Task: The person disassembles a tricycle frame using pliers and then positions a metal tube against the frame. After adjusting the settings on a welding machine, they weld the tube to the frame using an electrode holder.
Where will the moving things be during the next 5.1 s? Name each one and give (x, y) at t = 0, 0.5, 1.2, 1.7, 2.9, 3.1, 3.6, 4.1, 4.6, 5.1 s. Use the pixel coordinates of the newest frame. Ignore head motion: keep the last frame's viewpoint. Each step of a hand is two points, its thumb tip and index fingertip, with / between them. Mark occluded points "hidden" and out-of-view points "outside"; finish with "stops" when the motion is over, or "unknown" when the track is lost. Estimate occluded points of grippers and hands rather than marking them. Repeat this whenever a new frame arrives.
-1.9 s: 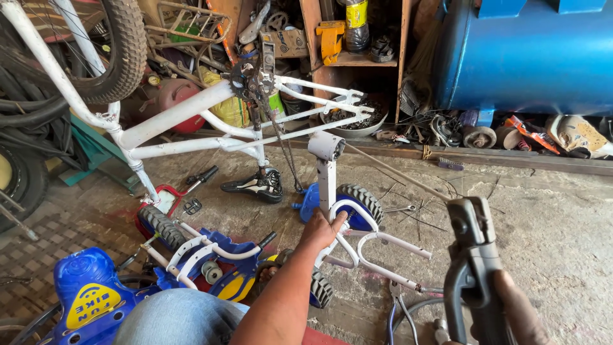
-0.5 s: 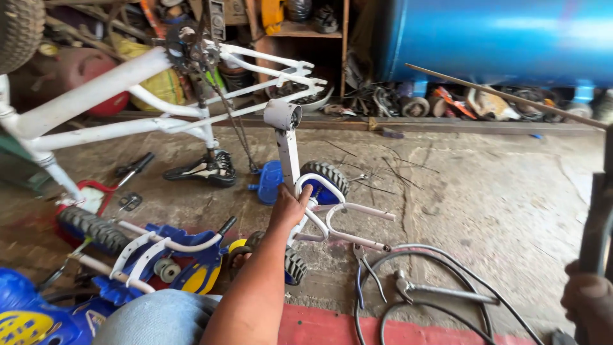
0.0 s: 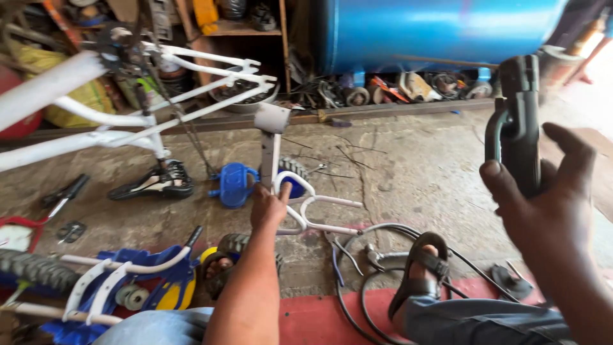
white tricycle frame with blue wheels: (273, 187) (269, 190) (260, 186) (273, 172) (284, 172) (283, 178) (279, 191) (275, 193) (276, 178) (256, 165)
black electrode holder with welding rod: (517, 129) (415, 177) (397, 206) (391, 198) stops
black welding ground cable: (397, 226) (397, 226) (397, 226) (397, 226) (397, 226) (397, 226) (397, 226) (397, 226) (340, 164) (342, 154)
left hand: (289, 183)/(260, 185) (286, 184)/(253, 183) (275, 178)/(256, 174) (285, 168)/(273, 166) (297, 170)/(291, 155) (294, 177)/(290, 162) (294, 196)/(289, 179) (302, 205)/(285, 186) (297, 178)/(283, 174) (265, 150)/(253, 150)
right hand: (483, 170)/(548, 136) (430, 190)/(421, 184) (390, 248)/(383, 233) (377, 244)/(372, 224) (380, 220)/(384, 206) (381, 220)/(386, 206) (378, 225)/(382, 210) (367, 233)/(368, 215) (358, 217)/(361, 219) (360, 211)/(363, 211)

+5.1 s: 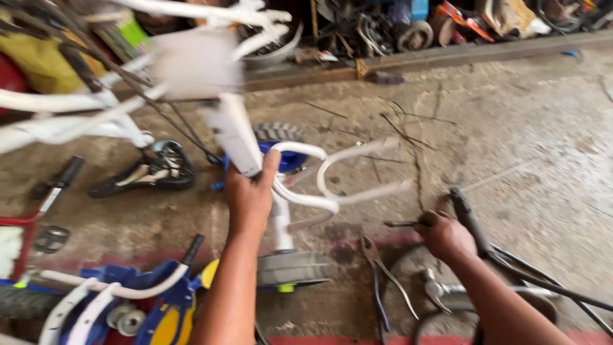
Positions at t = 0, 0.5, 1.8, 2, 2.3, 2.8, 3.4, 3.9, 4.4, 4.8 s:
white tricycle frame with blue wheels: (268, 177) (268, 184) (277, 171) (281, 170) (280, 168) (280, 170) (282, 171) (279, 172) (277, 173) (272, 164)
black welding ground cable: (421, 224) (429, 210) (414, 220) (414, 214) (414, 215) (413, 218) (409, 220) (406, 221) (405, 224) (413, 213)
left hand: (282, 156)/(266, 152) (288, 182)/(275, 177) (313, 194)/(309, 167) (314, 195)/(309, 167) (313, 194)/(309, 166) (315, 196)/(307, 164) (283, 175)/(238, 174) (269, 186)/(244, 169) (266, 175)/(244, 162) (243, 149)/(230, 161)
right hand: (416, 226)/(420, 223) (427, 211)/(431, 208) (405, 218)/(412, 216) (407, 215)/(414, 216) (408, 216)/(414, 217) (407, 218)/(413, 219) (403, 220)/(412, 222) (402, 232)/(405, 218) (418, 226)/(408, 222) (413, 216)/(413, 212)

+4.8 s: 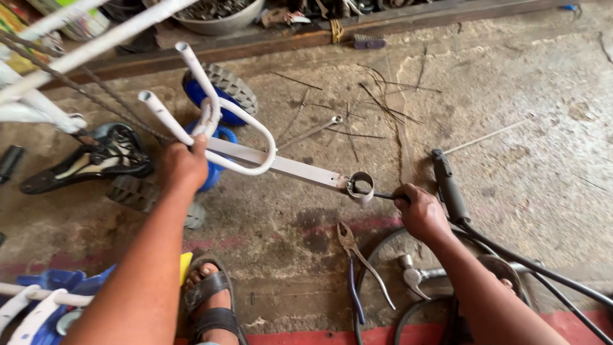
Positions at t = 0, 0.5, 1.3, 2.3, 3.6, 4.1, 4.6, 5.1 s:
white tricycle frame with blue wheels: (235, 150) (228, 148) (234, 157) (251, 165) (245, 164) stops
black electrode holder with welding rod: (449, 187) (449, 187) (449, 187) (487, 144) outside (463, 327) (433, 307) (434, 308)
black welding ground cable: (395, 197) (398, 192) (389, 202) (404, 206) stops
left hand: (200, 135)/(189, 149) (189, 131)/(178, 147) (203, 152)/(198, 150) (230, 163)/(209, 150) outside (471, 344)/outside (430, 318)/(419, 342) (428, 320)/(421, 341)
right hand: (395, 199)/(396, 195) (396, 195)/(401, 188) (390, 206)/(389, 198) (497, 164)/(500, 134) outside outside/(489, 321) outside/(458, 308) outside/(458, 310)

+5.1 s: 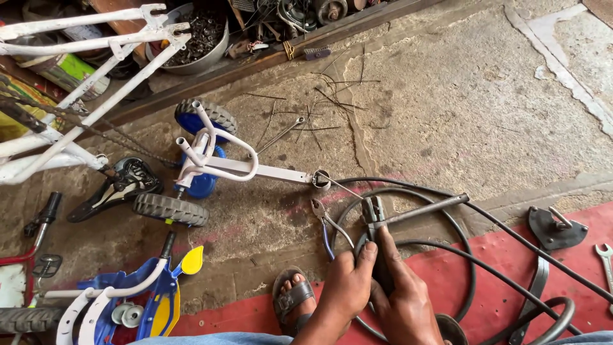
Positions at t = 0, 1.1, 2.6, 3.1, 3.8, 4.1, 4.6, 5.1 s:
black electrode holder with welding rod: (377, 237) (374, 241) (371, 241) (370, 241) (387, 222) (383, 225) (390, 221) (375, 213)
left hand: (370, 244)/(374, 266) (369, 245)/(368, 267) (366, 246)/(369, 271) (364, 246)/(359, 265) outside outside outside outside
right hand: (368, 277)/(385, 229) (364, 280)/(383, 230) (361, 280)/(379, 231) (362, 281)/(379, 231) (379, 263)/(403, 223) (372, 266)/(389, 225) (385, 260)/(388, 215) (370, 252)/(375, 213)

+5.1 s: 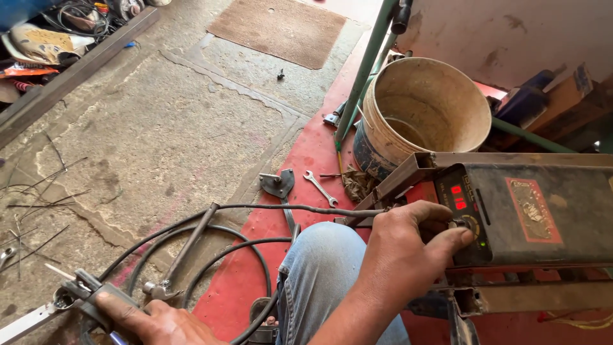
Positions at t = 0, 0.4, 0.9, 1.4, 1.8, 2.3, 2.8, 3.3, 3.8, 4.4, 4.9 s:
black electrode holder with welding rod: (101, 302) (109, 307) (133, 294) (140, 316) (145, 311) (144, 316) (145, 316) (156, 302) (180, 285) (155, 297) (144, 307)
left hand: (465, 231)/(452, 222) (461, 231)/(447, 216) (127, 337)/(111, 324) (149, 330)/(159, 333) (155, 328)/(163, 334) (153, 331)/(165, 337) (153, 332)/(164, 338) (145, 325)/(167, 342) (141, 323)/outside (134, 317)/(165, 344) (167, 326)/(164, 335)
right hand: (128, 337)/(104, 300) outside/(113, 299) (147, 335)/(133, 284) outside/(131, 301) outside/(137, 299) outside/(133, 303) outside/(134, 303) (166, 338)/(166, 282) (178, 306)/(189, 263) (166, 318)/(170, 273) (170, 340)/(137, 295)

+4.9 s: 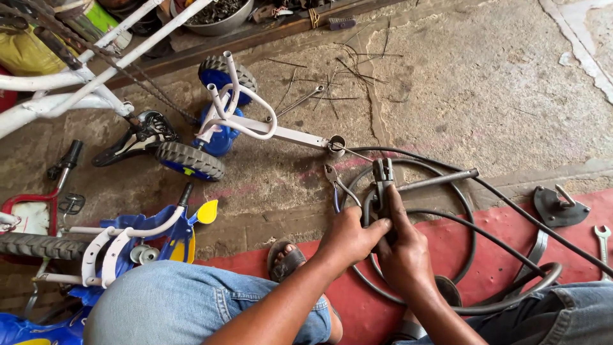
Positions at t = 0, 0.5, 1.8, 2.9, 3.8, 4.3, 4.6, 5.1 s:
left hand: (387, 223)/(371, 224) (386, 223)/(374, 226) (384, 223)/(371, 227) (383, 224)/(371, 226) (384, 205)/(369, 220) (387, 213)/(374, 232) stops
right hand: (383, 234)/(394, 185) (379, 233)/(393, 185) (377, 234)/(390, 185) (381, 236)/(389, 185) (369, 233)/(384, 189) stops

